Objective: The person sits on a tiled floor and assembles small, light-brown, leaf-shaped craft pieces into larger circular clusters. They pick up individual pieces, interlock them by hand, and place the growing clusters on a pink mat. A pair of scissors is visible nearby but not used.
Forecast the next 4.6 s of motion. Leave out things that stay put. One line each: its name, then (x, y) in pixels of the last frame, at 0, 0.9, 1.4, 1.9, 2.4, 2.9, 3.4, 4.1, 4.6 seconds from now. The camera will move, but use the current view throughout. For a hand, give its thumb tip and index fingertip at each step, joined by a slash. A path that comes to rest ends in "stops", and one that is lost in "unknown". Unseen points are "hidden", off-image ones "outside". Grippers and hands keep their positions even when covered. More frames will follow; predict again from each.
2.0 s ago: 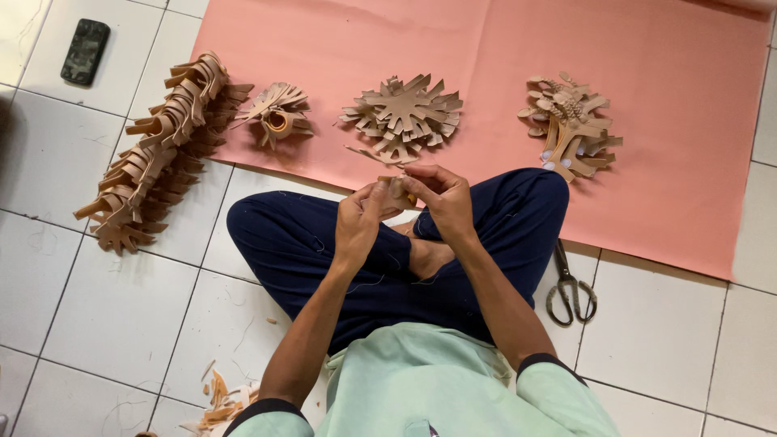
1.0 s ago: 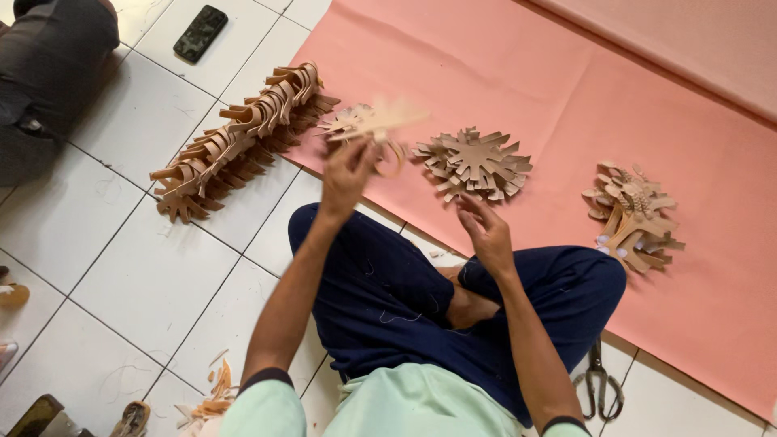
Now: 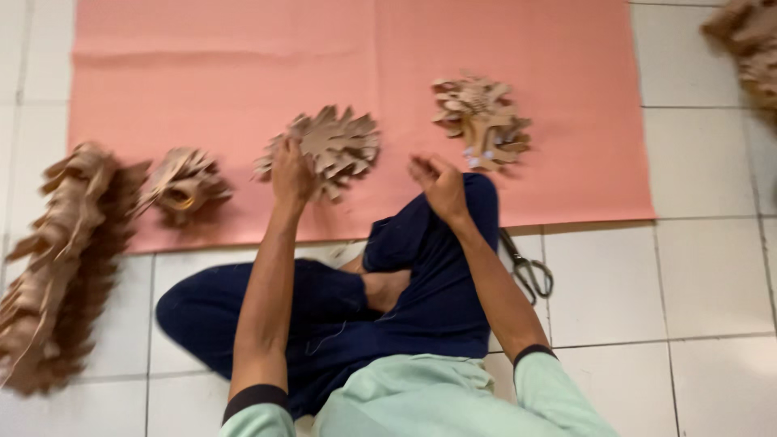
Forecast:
tan Y-shaped strap with white patch: hidden (409, 191) (346, 269) (381, 266) (374, 235) (394, 242) (415, 218) (405, 232) (403, 280)
flat tan leaf-shaped piece: hidden hidden hidden hidden hidden (324, 135) (338, 124) (307, 168) (300, 209)
left hand: (312, 147)/(302, 130) (376, 159)/(370, 146) (309, 243)/(294, 229) (342, 223)/(338, 208) (355, 197)/(348, 184) (353, 176)/(356, 167) (325, 114)/(321, 94) (297, 165)/(296, 167) (305, 252)/(296, 225)
right hand: (407, 163)/(409, 155) (393, 173)/(386, 143) (318, 248)/(315, 233) (349, 221)/(346, 215) (362, 206)/(362, 192) (357, 184)/(355, 183) (385, 150)/(378, 149) (379, 165)/(377, 178) (358, 216)/(353, 221)

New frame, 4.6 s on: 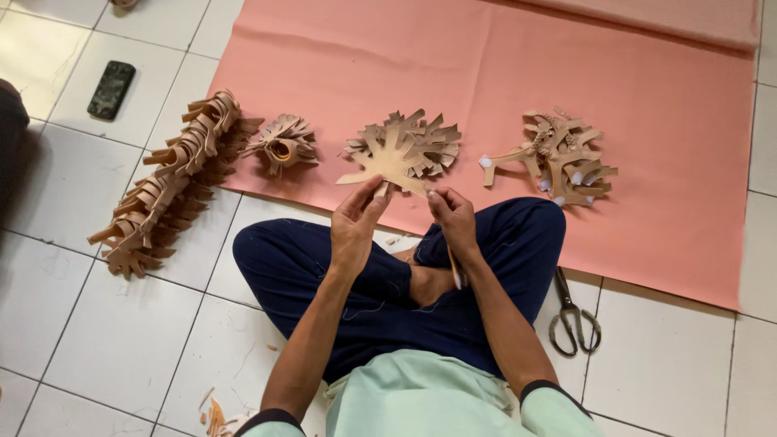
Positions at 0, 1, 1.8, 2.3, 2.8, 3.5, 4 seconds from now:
tan Y-shaped strap with white patch: (453, 260) (432, 275) (427, 274) (437, 285) (444, 289) (456, 292) (473, 300)
flat tan leaf-shaped piece: (388, 163) (388, 193) (372, 210) (365, 226) (379, 222) (378, 231) (381, 234)
left hand: (381, 199)/(380, 178) (391, 216)/(384, 208) (387, 223)/(383, 208) (386, 240)/(384, 221) (399, 245)/(396, 224) (403, 243)/(400, 226) (409, 253)/(408, 236)
right hand: (430, 190)/(424, 195) (405, 216)/(401, 209) (400, 233)/(397, 224) (398, 241)/(401, 231) (411, 239)/(416, 226) (415, 235)/(415, 222) (416, 253)/(412, 241)

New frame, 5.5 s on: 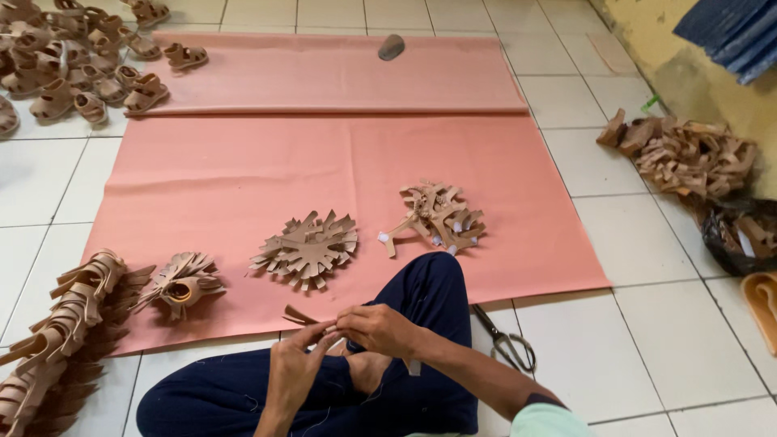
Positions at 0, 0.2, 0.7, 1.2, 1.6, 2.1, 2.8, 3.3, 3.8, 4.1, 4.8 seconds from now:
tan Y-shaped strap with white patch: (412, 363) (383, 349) (360, 336) (381, 346) (396, 355) (399, 356) (379, 340) (360, 342) (367, 355) (343, 350) (377, 346)
flat tan leaf-shaped piece: (311, 322) (318, 293) (299, 253) (320, 262) (321, 292) (314, 295) (300, 296) (302, 296) (301, 304) (292, 301) (294, 290)
left hand: (336, 334)/(331, 319) (328, 306)/(312, 283) (314, 290)/(303, 284) (330, 299)/(319, 292) (335, 317)/(324, 304) (330, 312)/(317, 305) (322, 301)/(322, 294) (321, 310)/(314, 293) (309, 310)/(305, 301) (315, 310)/(304, 297) (310, 312)/(299, 293)
right hand: (342, 337)/(338, 326) (337, 301)/(335, 290) (329, 285)/(333, 276) (344, 297)/(345, 287) (349, 313)/(349, 302) (339, 312)/(339, 305) (337, 298)/(334, 285) (321, 307)/(318, 295) (330, 307)/(326, 295) (324, 301)/(325, 288) (326, 308)/(324, 295)

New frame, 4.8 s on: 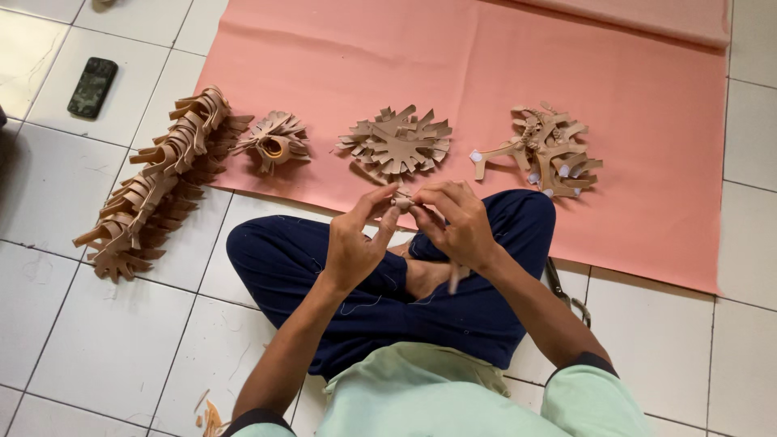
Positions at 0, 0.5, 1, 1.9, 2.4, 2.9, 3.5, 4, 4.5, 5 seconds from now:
tan Y-shaped strap with white patch: (455, 269) (440, 275) (439, 272) (416, 277) (403, 273) (409, 265) (444, 272) (416, 247) (408, 258) (433, 276)
flat tan leaf-shaped piece: (388, 185) (388, 189) (384, 208) (383, 185) (386, 187) (388, 189) (416, 225) (401, 197) (400, 181) (399, 178)
left hand: (398, 212)/(393, 190) (395, 212)/(389, 198) (391, 215)/(388, 206) (403, 205)/(404, 205) (403, 205)/(404, 204) (397, 210)/(399, 205) (394, 212)/(387, 196) (401, 211)/(401, 197) (402, 225)/(395, 209) (398, 226)/(393, 206)
right hand: (414, 213)/(417, 199) (417, 211)/(422, 199) (406, 229)/(398, 198) (400, 224)/(404, 200) (401, 217)/(402, 201) (397, 220)/(401, 196) (424, 215)/(426, 196) (422, 211)/(428, 199) (415, 226)/(419, 210) (412, 226)/(416, 214)

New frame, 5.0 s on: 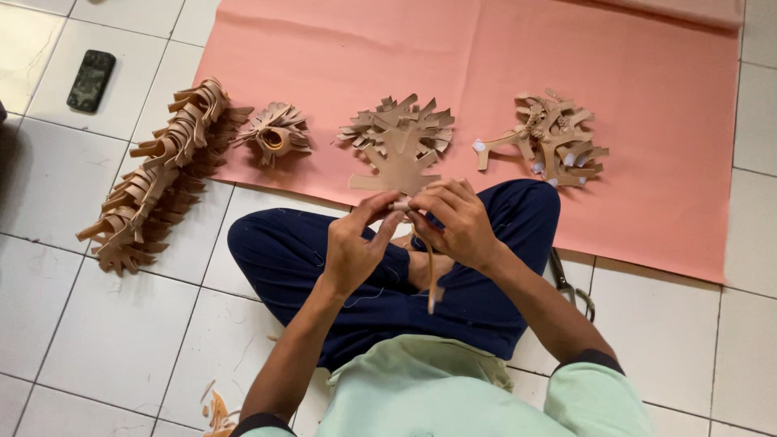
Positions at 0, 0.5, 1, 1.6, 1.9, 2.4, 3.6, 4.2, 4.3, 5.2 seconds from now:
tan Y-shaped strap with white patch: (432, 265) (435, 257) (451, 265) (430, 267) (438, 268) (414, 268) (425, 243) (409, 249) (426, 253) (422, 255)
flat tan leaf-shaped piece: (397, 166) (391, 188) (393, 195) (391, 192) (391, 190) (396, 186) (389, 177) stops
left hand: (397, 215)/(392, 194) (393, 202)/(394, 197) (399, 211)/(396, 199) (398, 208)/(396, 200) (399, 209)/(400, 203) (397, 206)/(403, 208) (399, 193)/(391, 185) (402, 195)/(393, 183) (404, 197)/(393, 185) (403, 200)/(395, 190)
right hand: (411, 215)/(415, 203) (409, 205)/(405, 180) (420, 209)/(418, 192) (407, 219)/(406, 198) (406, 220)/(407, 201) (405, 225)/(404, 206) (405, 201)/(404, 174) (407, 207)/(407, 188) (405, 209)/(408, 190) (407, 207)/(406, 179)

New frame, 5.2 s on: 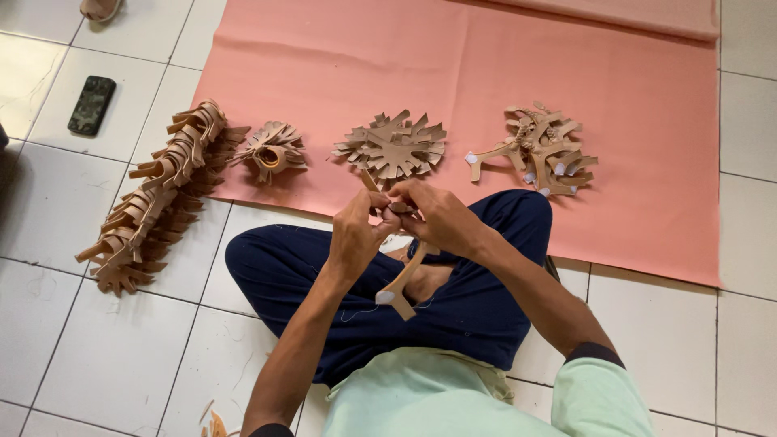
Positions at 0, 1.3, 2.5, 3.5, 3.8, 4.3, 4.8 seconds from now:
tan Y-shaped strap with white patch: (412, 266) (408, 250) (420, 259) (437, 264) (418, 259) stops
left hand: (392, 212)/(384, 202) (379, 202)/(381, 202) (393, 204)/(391, 200) (393, 206)/(389, 206) (389, 209)/(386, 208) (398, 225)/(387, 211) (381, 208)/(377, 203)

